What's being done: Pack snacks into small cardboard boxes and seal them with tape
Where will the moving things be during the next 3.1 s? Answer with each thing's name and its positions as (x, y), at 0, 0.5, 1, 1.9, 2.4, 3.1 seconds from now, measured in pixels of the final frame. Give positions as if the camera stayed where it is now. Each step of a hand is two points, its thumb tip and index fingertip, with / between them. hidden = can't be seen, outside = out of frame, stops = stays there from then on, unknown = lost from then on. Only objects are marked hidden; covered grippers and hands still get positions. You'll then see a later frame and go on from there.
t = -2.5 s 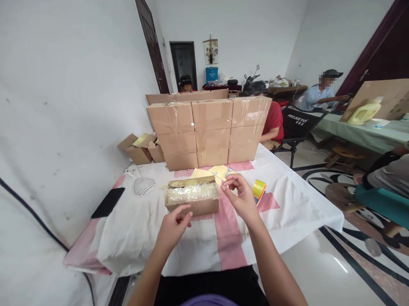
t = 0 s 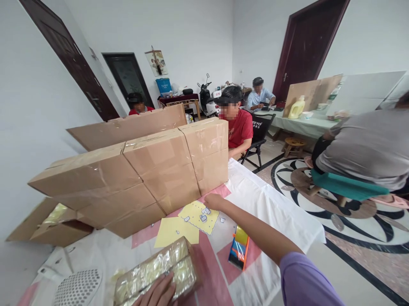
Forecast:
small taped cardboard box: (157, 276) (157, 276) (157, 276) (152, 286) stops
right hand: (204, 207)/(205, 202) (201, 204)/(202, 207) (210, 232)/(207, 237) (196, 258)/(191, 262) (195, 263)/(192, 263) (202, 280)/(192, 260)

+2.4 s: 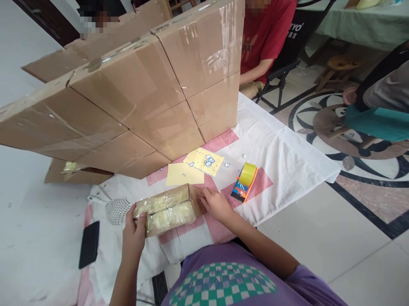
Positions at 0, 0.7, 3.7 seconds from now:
small taped cardboard box: (169, 210) (167, 211) (253, 132)
left hand: (142, 211)/(135, 204) (143, 212)/(136, 205) (90, 252)/(98, 249)
right hand: (201, 198)/(198, 198) (207, 209)/(197, 196) unknown

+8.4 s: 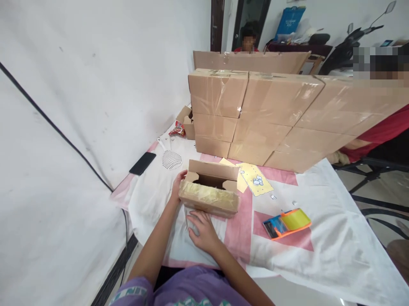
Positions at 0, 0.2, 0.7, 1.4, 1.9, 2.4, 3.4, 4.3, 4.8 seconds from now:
small cardboard box with taped flaps: hidden (211, 192) (210, 198) (213, 200) (205, 199) (186, 200) (187, 202) (203, 197) (202, 192)
white and green snack packet: hidden hidden hidden hidden hidden hidden (226, 178) (194, 199) (201, 203)
right hand: (191, 230)/(186, 219) (189, 229)/(185, 219) (247, 217)/(244, 219) (229, 199)/(231, 203) (242, 208)/(241, 209) (228, 189)/(226, 191) (228, 186)/(230, 180) (194, 196)/(198, 197) (209, 209)/(198, 197)

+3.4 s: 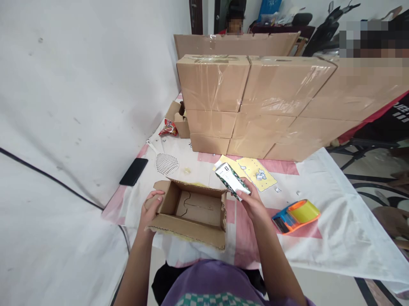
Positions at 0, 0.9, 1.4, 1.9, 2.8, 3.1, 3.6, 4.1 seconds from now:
small cardboard box with taped flaps: (193, 212) (214, 205) (214, 200) (216, 206) (215, 203) (217, 201) (212, 201) (212, 201)
white and green snack packet: (232, 180) (200, 207) (207, 208) (206, 205) (211, 202) (211, 202) hidden hidden
left hand: (163, 196)/(161, 195) (178, 197)/(180, 195) (179, 200)/(181, 198) (180, 200)/(182, 198) (181, 209)/(188, 193) (186, 225)/(193, 197) (192, 205)/(199, 195) (205, 214)/(209, 196)
right hand: (237, 190)/(236, 182) (201, 204)/(204, 203) (217, 214)/(203, 202) (214, 214)/(207, 199) (239, 192)/(242, 176) (239, 189)/(246, 173) (239, 203)/(236, 200) (242, 204)/(237, 200)

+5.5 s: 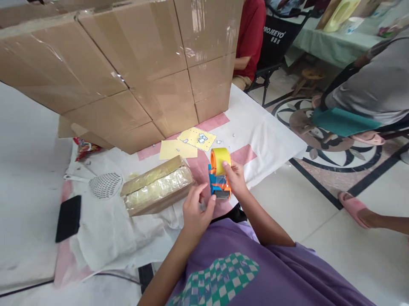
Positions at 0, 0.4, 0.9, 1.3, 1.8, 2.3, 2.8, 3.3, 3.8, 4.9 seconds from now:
orange and blue tape dispenser: (220, 173) (217, 175) (216, 158) (215, 154) (213, 171) (242, 176) (225, 160) (223, 163) stops
strip of clear tape: hidden hidden (212, 186) (214, 186) (215, 198) (182, 211) (182, 217) (185, 221) (174, 223) (174, 222)
left hand: (212, 196)/(210, 185) (216, 188)/(221, 192) (213, 192)/(219, 197) (214, 196)/(219, 201) (211, 200)/(215, 203) (177, 212)/(181, 215) (173, 220)/(178, 224) (179, 230)/(185, 232) (165, 238)/(174, 234) (172, 236)/(179, 233)
right hand: (222, 161)/(219, 170) (223, 162)/(218, 175) (227, 141)/(216, 153) (226, 137)/(215, 148) (229, 148)/(216, 162) (252, 157)/(253, 174) (235, 147)/(233, 155) (180, 199)/(175, 163) (174, 208)/(181, 216) (173, 213)/(175, 217)

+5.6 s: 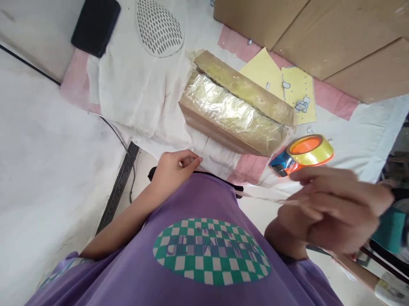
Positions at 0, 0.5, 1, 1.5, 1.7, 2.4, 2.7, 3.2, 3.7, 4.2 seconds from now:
small cardboard box with taped flaps: (236, 109) (235, 107) (234, 104) (230, 106) (229, 106) (227, 105) (226, 104) (228, 106) (228, 105) (230, 108)
strip of clear tape: (268, 197) (300, 170) (323, 169) (270, 121) (271, 122) (264, 121) (263, 121) (266, 123) (265, 121) (268, 125)
left hand: (201, 159)/(200, 163) (241, 150)/(259, 103) (242, 145)/(256, 105) (239, 146)/(253, 106) (238, 146)/(253, 107) (239, 144)/(257, 128) (242, 147)/(255, 128) (239, 141)/(256, 133) (238, 142)/(258, 138) (239, 143)/(255, 140)
right hand: (288, 184)/(291, 209) (323, 183)/(313, 165) (353, 156)/(323, 159) (275, 100)/(272, 111) (274, 99)/(272, 108) (266, 106)/(271, 110) (264, 106)/(273, 110) (269, 104)/(284, 99) (259, 115)/(272, 102) (277, 96)/(278, 98)

